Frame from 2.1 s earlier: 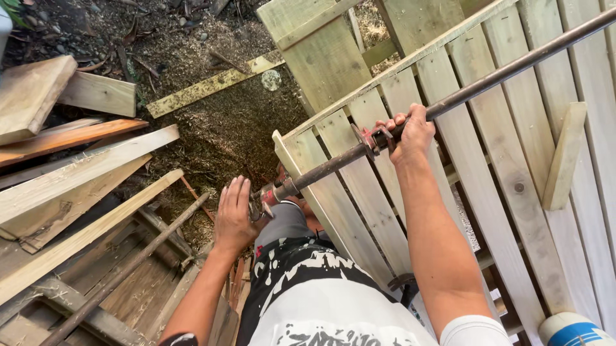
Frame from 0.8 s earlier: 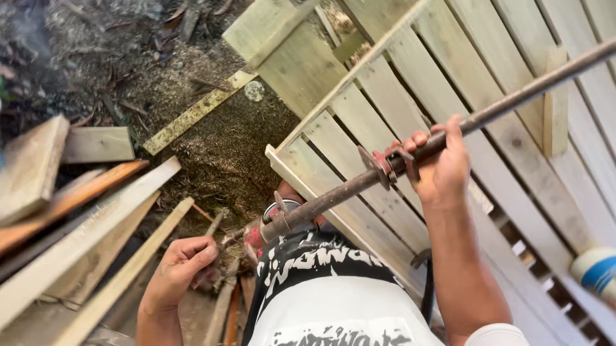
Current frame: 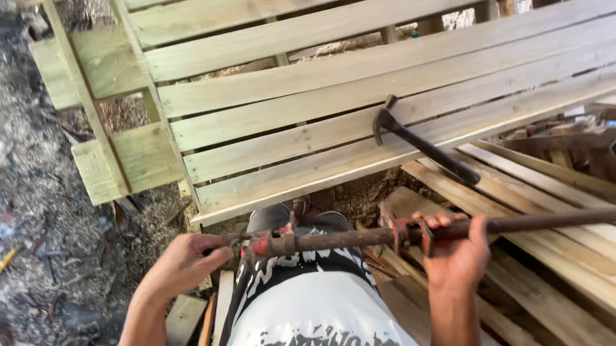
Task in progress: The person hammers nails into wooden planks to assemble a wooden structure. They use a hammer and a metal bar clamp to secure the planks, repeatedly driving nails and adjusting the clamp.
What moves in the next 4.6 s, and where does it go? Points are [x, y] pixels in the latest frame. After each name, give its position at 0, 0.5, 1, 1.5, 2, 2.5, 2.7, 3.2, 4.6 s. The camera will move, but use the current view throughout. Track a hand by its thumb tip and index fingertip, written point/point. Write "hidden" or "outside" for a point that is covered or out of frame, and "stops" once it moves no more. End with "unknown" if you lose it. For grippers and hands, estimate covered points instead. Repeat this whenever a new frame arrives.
long metal pipe clamp with red jaws: [457, 230] [508, 329] outside outside [416, 276] [414, 260] [410, 266] [415, 258] [415, 258]
left hand: [229, 251]/[228, 253] [361, 277]/[382, 267] [478, 345]/[477, 312] [336, 221]/[338, 219] [275, 202]/[267, 163] [263, 194]/[257, 162] [254, 196]/[244, 162] [268, 196]/[265, 171] [230, 236]/[235, 214]
right hand: [488, 216]/[459, 218] [549, 336]/[513, 328] [456, 339]/[439, 335] outside [457, 277]/[438, 267] [460, 278]/[442, 270] [462, 299]/[441, 291] [399, 255]/[390, 255] [355, 192]/[350, 207]

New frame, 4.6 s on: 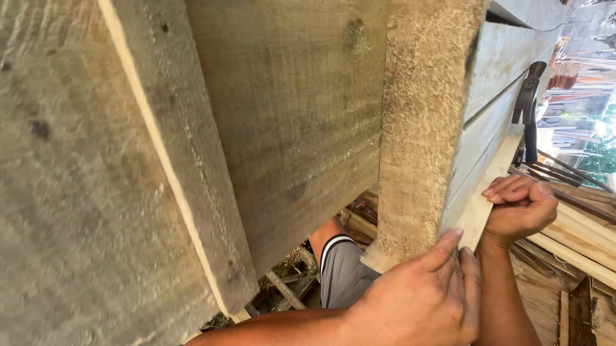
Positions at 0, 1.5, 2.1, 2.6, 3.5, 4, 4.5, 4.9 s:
dark claw hammer: [529, 111] [529, 111] [529, 111] [503, 118] outside outside outside [490, 182]
left hand: [449, 296]/[459, 252] [437, 166]/[428, 169] [403, 139]/[394, 147] [390, 145]/[379, 149] [370, 133]/[358, 142] [369, 149]/[363, 156] [416, 104]/[416, 105] [444, 106]/[440, 101]
right hand: [544, 187]/[514, 203] [434, 165]/[434, 179] [458, 206]/[461, 194] [491, 125]/[491, 122] outside [610, 116]/[595, 113] outside [482, 175]/[470, 177]

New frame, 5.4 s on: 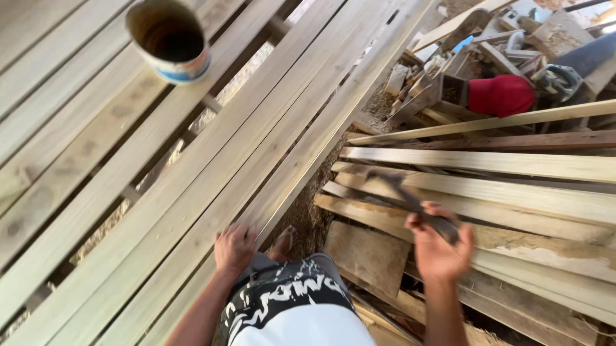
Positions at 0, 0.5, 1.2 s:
dark claw hammer: [414, 204] [556, 204] [494, 31]
left hand: [256, 230]/[249, 237] [268, 185]/[264, 184] [307, 123]/[303, 98]
right hand: [469, 232]/[433, 223] [572, 191]/[588, 185] [493, 9]/[499, 7]

